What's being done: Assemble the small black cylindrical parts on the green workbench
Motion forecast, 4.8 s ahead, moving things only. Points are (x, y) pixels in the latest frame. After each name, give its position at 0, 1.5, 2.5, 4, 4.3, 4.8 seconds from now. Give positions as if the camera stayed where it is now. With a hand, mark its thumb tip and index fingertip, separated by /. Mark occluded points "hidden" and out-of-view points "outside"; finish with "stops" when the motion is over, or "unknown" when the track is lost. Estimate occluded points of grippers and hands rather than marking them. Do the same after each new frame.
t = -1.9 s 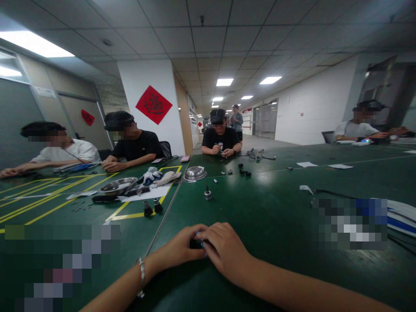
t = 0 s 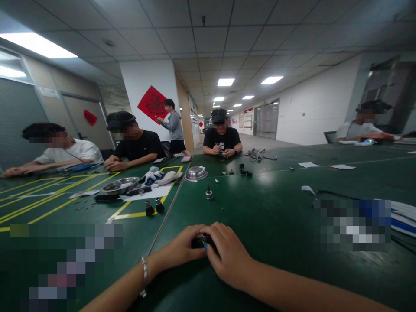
black cylindrical part with metal tip: (199, 242) (199, 242) (198, 242) (205, 235) (183, 214) (169, 209)
left hand: (209, 253)/(214, 237) (208, 253)/(214, 238) (208, 253)/(213, 240) (203, 233)/(204, 228) (182, 215)/(182, 209) (163, 204)/(150, 193)
right hand: (210, 249)/(201, 238) (211, 251)/(200, 241) (211, 252)/(199, 241) (212, 248)/(201, 226) (211, 250)/(200, 232) (210, 252)/(199, 240)

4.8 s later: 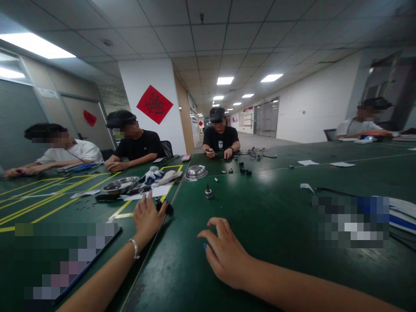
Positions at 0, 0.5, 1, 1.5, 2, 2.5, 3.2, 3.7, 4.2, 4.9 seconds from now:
black cylindrical part with metal tip: (150, 207) (150, 206) (151, 206) (157, 202) (185, 221) (190, 228) (199, 240) stops
right hand: (209, 250)/(198, 238) (209, 252)/(198, 242) (208, 255)/(198, 250) (207, 258)/(198, 256) (208, 257)/(198, 253) (208, 256)/(197, 242) (209, 246)/(202, 242) stops

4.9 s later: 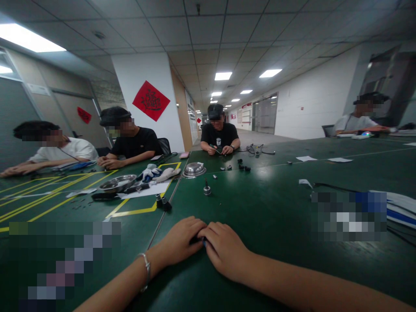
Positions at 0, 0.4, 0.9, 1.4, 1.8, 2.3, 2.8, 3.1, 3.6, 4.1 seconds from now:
small silver metal insert: hidden hidden hidden hidden hidden (209, 288) (206, 267) (204, 255) (202, 238) (203, 235)
left hand: (202, 243)/(202, 241) (201, 243)/(203, 240) (200, 243)/(207, 227) (202, 239)/(204, 225) (204, 251)/(206, 238) (206, 251)/(209, 240) stops
right hand: (207, 245)/(199, 242) (206, 246)/(199, 243) (208, 244)/(202, 240) (212, 233)/(206, 232) (212, 232)/(204, 234) (204, 248)/(198, 241) outside/(196, 290) (187, 302)/(188, 287) (203, 245)/(197, 239) (205, 239)/(197, 236)

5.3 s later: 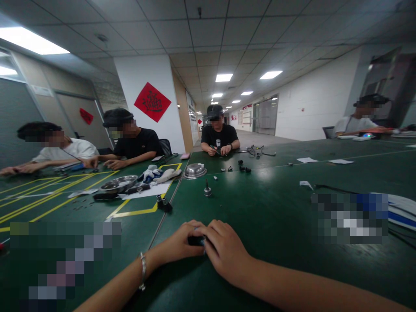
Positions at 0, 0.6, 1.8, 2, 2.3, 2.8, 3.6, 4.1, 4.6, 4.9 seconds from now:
black cylindrical part with metal tip: (167, 206) (167, 206) (167, 206) (167, 206) (167, 206) (167, 206) (166, 205) (176, 209) (175, 210) (187, 224)
black cylindrical part with metal tip: (196, 240) (194, 242) (191, 225) (182, 221) (163, 208) hidden hidden (148, 211) stops
left hand: (207, 253)/(213, 243) (208, 255)/(211, 248) (199, 225)/(204, 215) (188, 217)/(192, 209) (169, 207)/(170, 202) (155, 206)/(156, 194) (169, 207)/(167, 198) (176, 212)/(180, 208) (177, 214)/(181, 209) (192, 226)/(196, 223)
right hand: (206, 243)/(194, 235) (209, 242)/(203, 238) (210, 241)/(201, 222) (209, 244)/(199, 227) (210, 246)/(199, 231) (209, 249)/(198, 234) (208, 251)/(196, 237) (208, 253)/(196, 241) (207, 256)/(195, 243) (208, 252)/(196, 234)

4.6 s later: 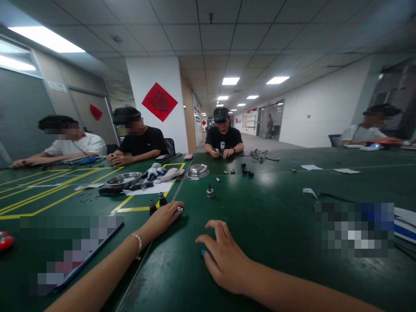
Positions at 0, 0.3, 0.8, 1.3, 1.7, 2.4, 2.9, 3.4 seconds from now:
black cylindrical part with metal tip: (178, 209) (190, 222) (202, 236) (201, 238) (201, 231) (197, 242) (200, 247) (200, 246)
left hand: (179, 212)/(184, 208) (193, 226)/(198, 222) (205, 245)/(217, 227) (205, 247)/(218, 224) (203, 235)/(206, 229) (209, 256)/(214, 238) (211, 264)/(221, 230) (211, 263)/(217, 216)
right hand: (208, 256)/(196, 243) (209, 253)/(198, 234) (211, 244)/(204, 236) (211, 239)/(204, 236) (213, 235)/(206, 234) (207, 246)/(200, 242) (205, 248)/(195, 246) (207, 249)/(197, 245)

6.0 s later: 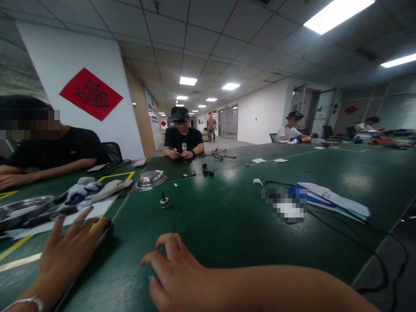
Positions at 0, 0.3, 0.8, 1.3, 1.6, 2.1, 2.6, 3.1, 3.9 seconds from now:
black cylindrical part with metal tip: (107, 225) (111, 228) (117, 231) (141, 245) (149, 252) (150, 257) (147, 256) (147, 268) (146, 270)
left hand: (99, 232)/(111, 224) (99, 236)/(119, 227) (111, 238)/(123, 229) (142, 250)/(147, 236) (151, 258)/(155, 230) (153, 262)/(162, 234) (151, 262)/(158, 233) (158, 272)/(167, 237) (157, 277)/(168, 237)
right hand: (150, 286)/(141, 260) (150, 290)/(140, 267) (150, 295)/(137, 277) (158, 282)/(149, 253) (162, 272)/(159, 238) (169, 262)/(163, 242) (171, 259)/(162, 254) (159, 265)/(152, 261) (159, 265)/(144, 259)

